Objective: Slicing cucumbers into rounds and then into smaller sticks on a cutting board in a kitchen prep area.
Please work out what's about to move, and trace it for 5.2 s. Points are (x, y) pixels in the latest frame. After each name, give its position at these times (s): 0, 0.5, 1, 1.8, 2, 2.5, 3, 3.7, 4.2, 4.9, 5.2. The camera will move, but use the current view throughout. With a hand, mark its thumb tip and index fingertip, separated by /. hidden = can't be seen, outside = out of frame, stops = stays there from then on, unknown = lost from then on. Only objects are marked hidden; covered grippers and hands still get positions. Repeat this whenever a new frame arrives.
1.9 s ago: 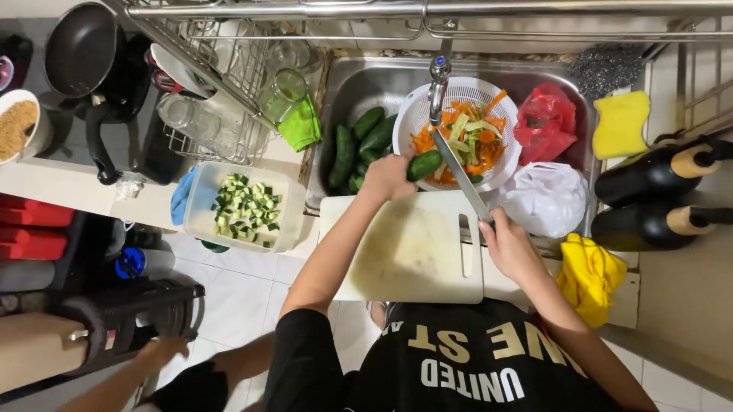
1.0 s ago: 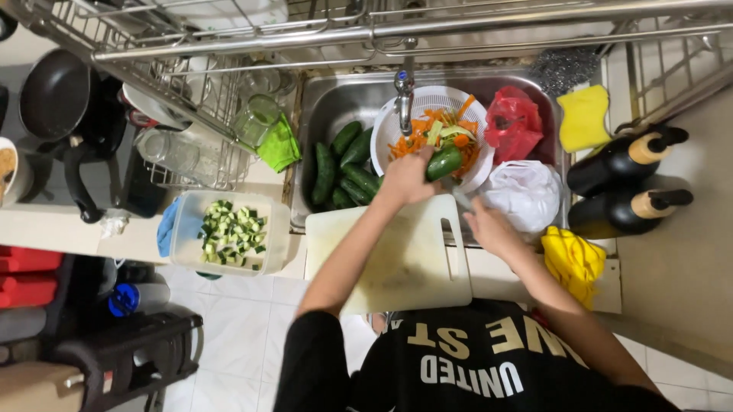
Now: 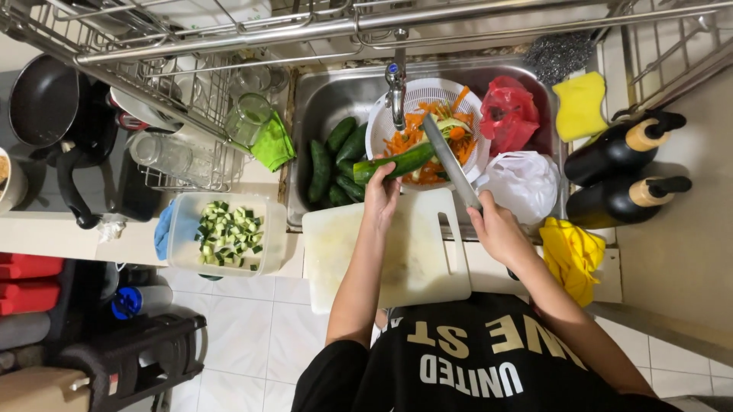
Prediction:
kitchen knife with black handle: (458, 176) (469, 150) (379, 239) (364, 253) (359, 253) (337, 248) (325, 247) (339, 247) (335, 245) (343, 246) (360, 246)
green cucumber: (394, 164) (369, 177) (323, 245) (327, 249) (328, 246) (325, 243) stops
left hand: (390, 162)/(383, 158) (373, 180)/(352, 164) (349, 254)/(329, 222) (353, 258)/(326, 238) (341, 245)/(326, 240) (329, 245)/(320, 243) (321, 246)/(315, 244) (322, 245)/(316, 245) (321, 247)/(314, 247) (338, 239)/(335, 241) (334, 252)/(328, 243)
right hand: (469, 212)/(478, 210) (473, 180)/(482, 177) (410, 272)/(407, 253) (401, 281)/(377, 257) (396, 282)/(373, 260) (383, 272)/(356, 254) (377, 270)/(345, 253) (377, 275)/(380, 269) (363, 263)/(363, 257) (374, 262)/(369, 254) (381, 263)/(379, 249)

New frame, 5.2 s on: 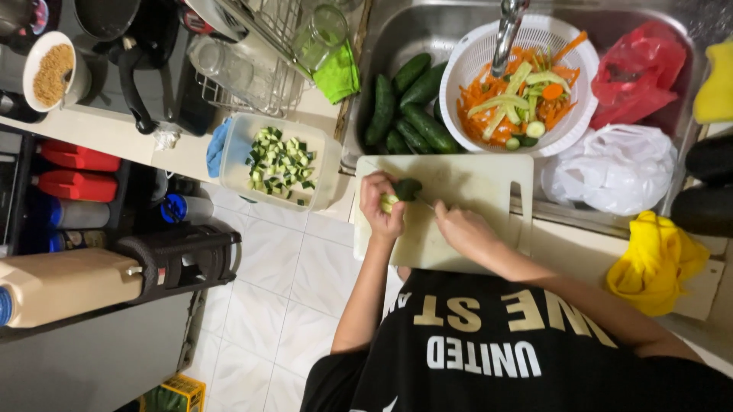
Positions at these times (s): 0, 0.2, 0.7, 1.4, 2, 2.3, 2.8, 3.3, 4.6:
kitchen knife with black handle: (421, 203) (440, 209) (476, 191) (391, 217) (376, 216) (382, 230) (383, 244) (394, 250) (488, 246)
green cucumber: (400, 192) (395, 188) (434, 189) (425, 205) stops
cucumber quarter spear: hidden hidden hidden hidden (388, 195) (383, 217) (407, 234) (411, 236) (408, 224)
cucumber quarter spear: hidden hidden hidden hidden (384, 216) (372, 234) (386, 239) (393, 243) (425, 238)
left hand: (402, 206)/(393, 194) (401, 181)/(377, 183) (410, 165)/(395, 168) (375, 192)/(369, 181) (371, 194)/(367, 187) (369, 242)/(367, 192) (391, 244)/(398, 222) (391, 243)/(398, 223) (401, 237)/(393, 224)
right hand: (442, 224)/(441, 209) (460, 236)/(455, 219) (490, 228)/(497, 214) (412, 263)/(402, 231) (399, 247)/(384, 225) (410, 254)/(385, 238) (419, 271)/(387, 252) (432, 290)/(402, 264) (502, 295)/(503, 256)

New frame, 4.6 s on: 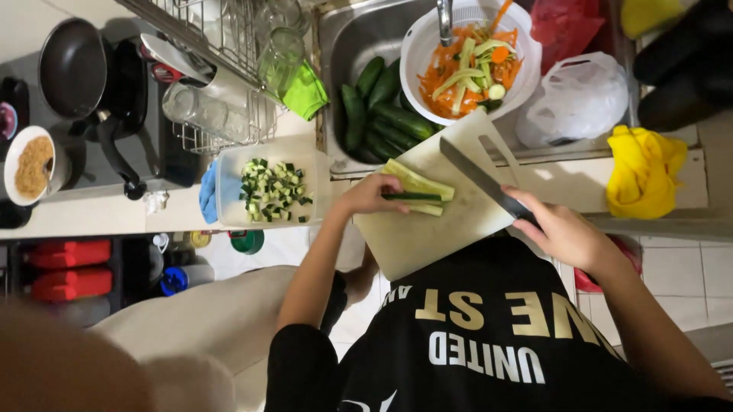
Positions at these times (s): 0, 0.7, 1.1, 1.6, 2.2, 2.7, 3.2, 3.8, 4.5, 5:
kitchen knife with black handle: (490, 185) (514, 114) (515, 131) (547, 90) (544, 58) (558, 68) (522, 49) (523, 126) (515, 127) (505, 126)
cucumber quarter spear: (410, 197) (457, 49) (468, 56) (453, 71) (499, 49) (491, 63) (484, 76) (487, 82) (471, 90) (467, 95)
left hand: (407, 211)/(396, 202) (429, 50)/(464, 61) (435, 45)/(474, 29) (428, 83)/(419, 69) (464, 61)/(466, 76) (450, 54)/(445, 57) (476, 79)/(476, 70) (463, 62)/(475, 53) (437, 63)/(455, 65) (435, 68)/(451, 70)
right hand: (518, 225)/(506, 191) (539, 137)/(554, 111) (530, 149)/(561, 117) (562, 123)/(563, 104) (559, 105)/(553, 70) (519, 76)/(517, 48) (539, 104)/(543, 69) (535, 144)/(569, 126) (527, 146)/(556, 124) (519, 138)/(545, 125)

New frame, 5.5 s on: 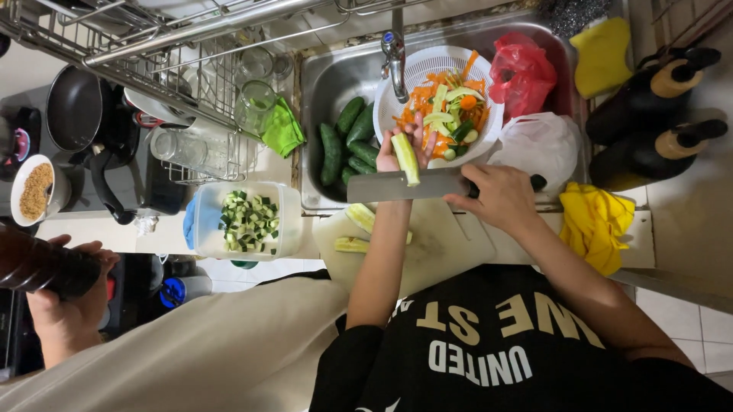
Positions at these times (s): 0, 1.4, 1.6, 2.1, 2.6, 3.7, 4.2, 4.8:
kitchen knife with black handle: (433, 184) (447, 143) (450, 140) (444, 121) (437, 142) (446, 151) (477, 142) (483, 108)
cucumber quarter spear: (405, 159) (422, 168) (418, 169) (426, 217) stops
cucumber quarter spear: (357, 245) (357, 245) (357, 245) (357, 245) (361, 246) (406, 144) (438, 124) (432, 126)
left hand: (388, 129)/(397, 134) (396, 139)/(425, 130) (396, 137)/(423, 140) (411, 183)/(411, 171) (377, 236)/(334, 229) (407, 160)/(402, 153) (432, 135)/(424, 129) (431, 121)/(439, 105)
right hand: (443, 198)/(473, 184) (449, 159)/(478, 157) (455, 153)/(480, 152) (449, 143)/(454, 131) (453, 164)/(453, 153) (476, 196)/(473, 173) (504, 185)/(502, 171) (493, 147)/(497, 138)

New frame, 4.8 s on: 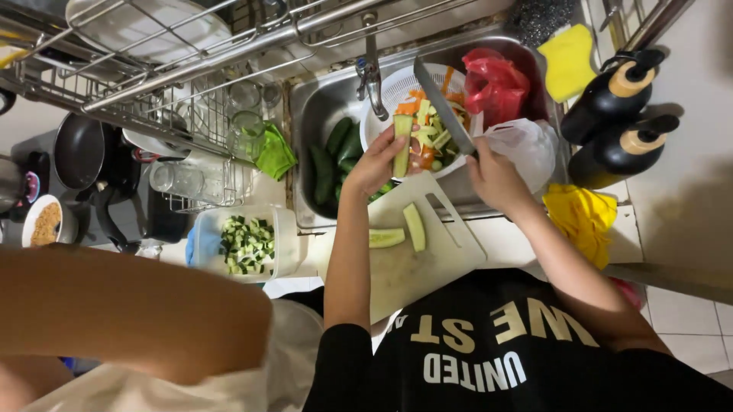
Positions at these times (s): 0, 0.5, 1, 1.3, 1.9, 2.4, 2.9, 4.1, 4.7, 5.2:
kitchen knife with black handle: (454, 124) (451, 148) (426, 205) (424, 202) (427, 198) (432, 188) (437, 164) (447, 126) (425, 129) (431, 158)
green cucumber: (379, 238) (379, 238) (379, 238) (379, 238) (379, 238) (379, 238) (379, 238) (379, 238) (379, 238) (327, 243)
cucumber quarter spear: (402, 145) (389, 153) (379, 151) (382, 154) (393, 160) (391, 156) (400, 166) (383, 168) (417, 241) (416, 248)
left hand: (406, 139)/(413, 123) (371, 125)/(401, 124) (358, 120)/(368, 117) (357, 122)/(368, 123) (367, 133)/(382, 134) (343, 144)/(380, 128) (346, 145)/(397, 112) (377, 172)/(372, 154) (412, 243)/(408, 222) (368, 237)/(340, 238)
right hand: (467, 159)/(471, 150) (477, 185)/(484, 171) (438, 219)/(463, 193) (438, 217)/(461, 192) (442, 213)/(465, 191) (447, 204)/(470, 183) (452, 180)/(473, 167) (464, 139)/(469, 126) (440, 142)/(440, 128) (445, 177)/(443, 166)

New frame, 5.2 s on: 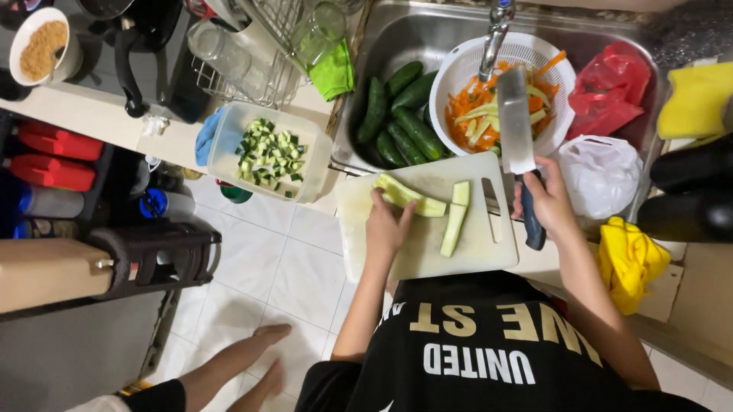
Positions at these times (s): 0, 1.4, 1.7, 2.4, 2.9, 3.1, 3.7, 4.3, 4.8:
kitchen knife with black handle: (520, 147) (436, 193) (399, 204) (344, 225) (343, 229) (337, 226) (330, 210) (350, 230) (354, 232)
white plastic cutting board: (425, 217) (413, 221) (398, 224) (401, 231) stops
green cucumber: (410, 198) (301, 213) (288, 211) (301, 208) (298, 218) (297, 220) (294, 217) (296, 213) (301, 217)
left hand: (420, 203)/(387, 191) (310, 189)/(314, 182) (309, 188)/(317, 178) (339, 203)/(335, 187) (338, 212)/(335, 198) (336, 214)/(333, 200) stops
right hand: (527, 173)/(527, 160) (448, 225)/(453, 209) (404, 247)/(415, 228) (348, 281)/(355, 244) (343, 284)/(351, 254) (341, 277)/(345, 253) (337, 262)/(343, 244) (356, 275)/(366, 263) (361, 279)/(370, 269)

